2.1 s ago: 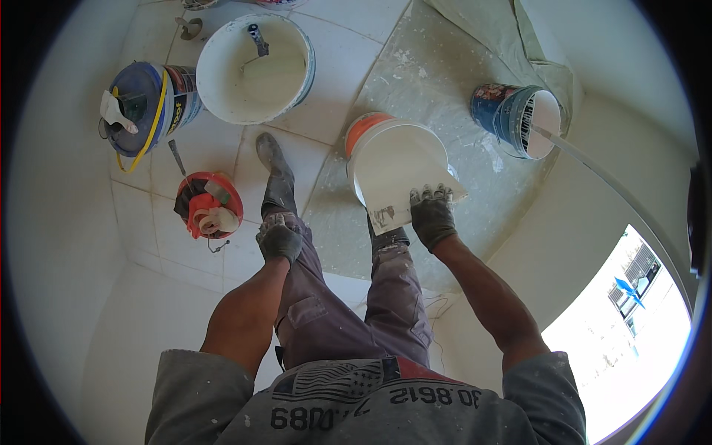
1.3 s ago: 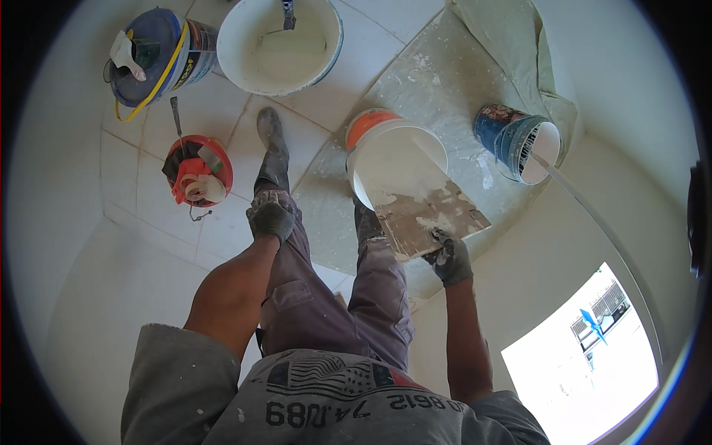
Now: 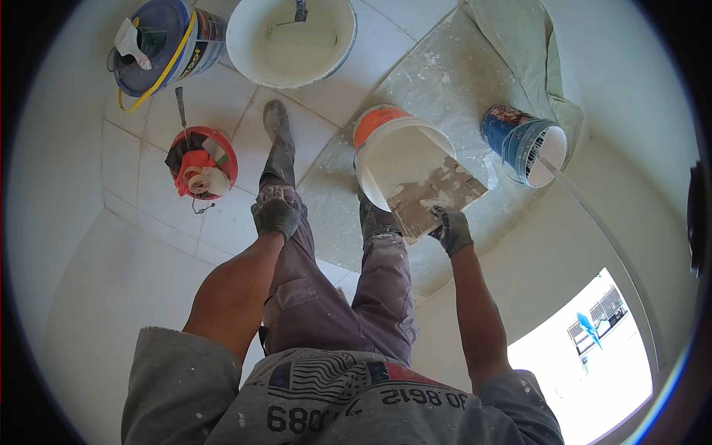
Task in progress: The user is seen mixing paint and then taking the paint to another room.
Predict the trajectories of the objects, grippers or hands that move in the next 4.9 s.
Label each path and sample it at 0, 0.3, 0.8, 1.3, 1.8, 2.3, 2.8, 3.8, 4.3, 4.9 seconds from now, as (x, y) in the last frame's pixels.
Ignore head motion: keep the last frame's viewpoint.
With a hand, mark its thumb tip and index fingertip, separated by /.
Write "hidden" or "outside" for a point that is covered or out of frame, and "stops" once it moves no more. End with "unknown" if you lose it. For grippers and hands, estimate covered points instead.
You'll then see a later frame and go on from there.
paint-coated flat mixing board: (421, 187) (417, 180) (417, 188) (425, 184) (445, 225) (433, 193) (428, 193) (435, 201) stops
paint roller with blue handle: (296, 22) (296, 22) (296, 22) (296, 22) (296, 22) (296, 22) (296, 22) (297, 35) (329, 22) (333, 32)
right hand: (428, 216)/(429, 206) (426, 206)/(426, 190) (432, 205)/(429, 190) (423, 216)/(428, 203) (466, 296)/(468, 283) (444, 240)/(444, 224) (436, 169)/(457, 156) (319, 35)/(325, 33) (362, 106)/(369, 92) (306, 112)/(317, 113)

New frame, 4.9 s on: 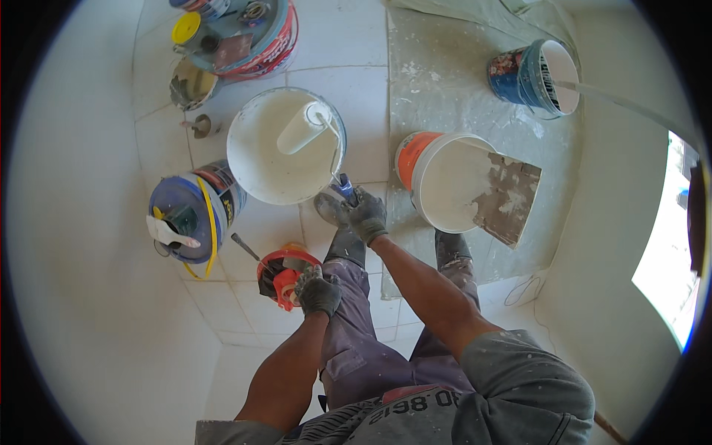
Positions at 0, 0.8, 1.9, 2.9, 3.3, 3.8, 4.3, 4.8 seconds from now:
paint roller with blue handle: (313, 125) (453, 223) (446, 219) hidden hidden hidden hidden hidden
large white and blue paint bucket: (286, 146) (286, 146) (280, 150) (382, 5) hidden hidden hidden hidden
left hand: (332, 278)/(315, 267) (332, 289)/(316, 274) (280, 214)/(290, 201) (251, 210)/(285, 145) unknown
right hand: (344, 202)/(353, 196) (437, 260)/(441, 263) (448, 306)/(463, 296) (470, 243)/(479, 230) (485, 125)/(492, 119) outside unknown

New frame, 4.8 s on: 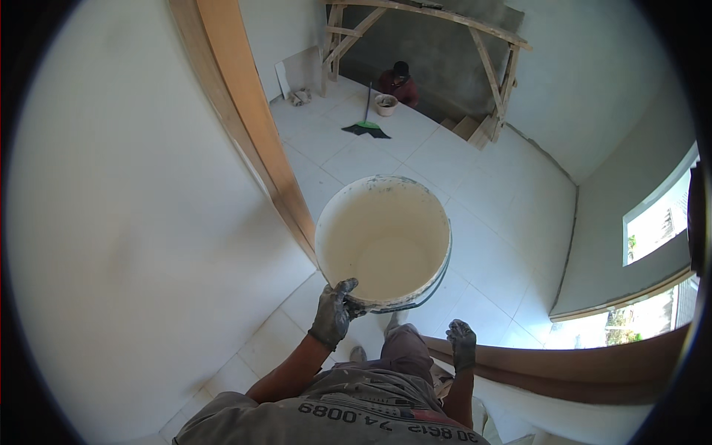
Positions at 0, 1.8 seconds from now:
large white and blue paint bucket: (383, 244) (217, 105)
left hand: (349, 283)/(354, 278) (214, 115)/(217, 117)
right hand: (454, 326)/(454, 321) (307, 114)/(308, 115)

